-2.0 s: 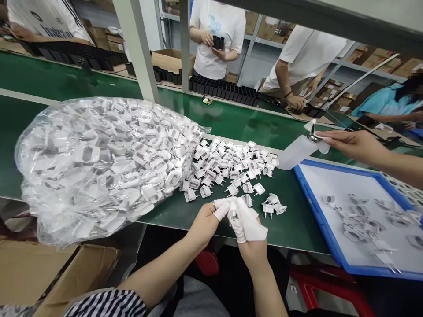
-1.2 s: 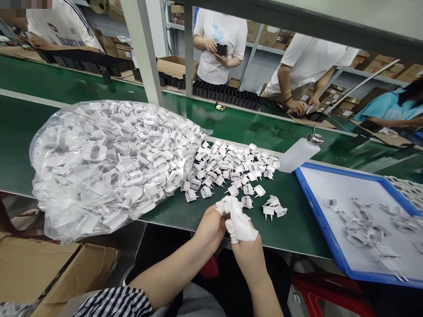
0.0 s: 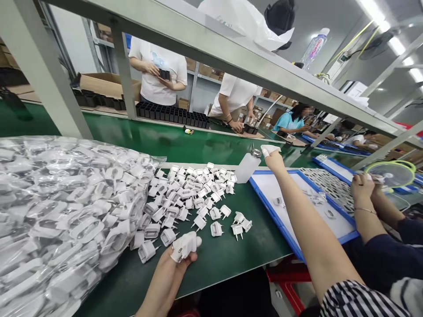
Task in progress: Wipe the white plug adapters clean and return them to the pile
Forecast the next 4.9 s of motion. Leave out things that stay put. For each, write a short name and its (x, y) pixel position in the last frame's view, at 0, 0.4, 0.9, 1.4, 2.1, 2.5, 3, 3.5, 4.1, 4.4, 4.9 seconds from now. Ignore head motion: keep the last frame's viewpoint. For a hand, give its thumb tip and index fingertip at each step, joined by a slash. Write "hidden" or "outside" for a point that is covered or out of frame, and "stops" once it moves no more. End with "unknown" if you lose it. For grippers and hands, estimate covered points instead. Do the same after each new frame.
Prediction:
white plug adapter: (185, 247) (185, 246) (184, 246) (189, 247) (190, 249) (189, 257) (191, 247) (195, 252) (194, 260) (196, 272) (195, 279)
white wiping cloth: (270, 151) (265, 152) (265, 153) (264, 152) (263, 153) (265, 153) (264, 154) (252, 188) (224, 272) (224, 287) (212, 282)
left hand: (190, 238)/(193, 234) (190, 236)/(194, 233) (190, 236)/(196, 237) (186, 237)/(193, 230) (186, 241)/(191, 226) (188, 248)/(191, 232) (184, 247)/(187, 242) (191, 253)/(196, 243) (188, 254)/(199, 268) (189, 271)/(199, 283) (202, 293)/(198, 262)

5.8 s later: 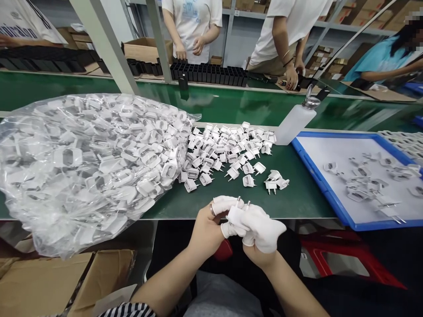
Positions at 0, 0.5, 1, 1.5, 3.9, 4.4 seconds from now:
white plug adapter: (236, 217) (232, 218) (236, 227) (237, 217) (230, 215) (232, 218)
white wiping cloth: (262, 228) (268, 235) (267, 226) (268, 226) (263, 232) (258, 234)
left hand: (248, 224)/(245, 206) (240, 227)/(237, 208) (246, 241)/(249, 226) (238, 219)/(250, 203) (226, 227)/(223, 218) (230, 216)/(222, 210)
right hand: (240, 221)/(230, 222) (244, 231)/(238, 219) (247, 216)/(244, 211) (253, 223)/(238, 212) (248, 228)/(242, 211) (243, 219)/(233, 216)

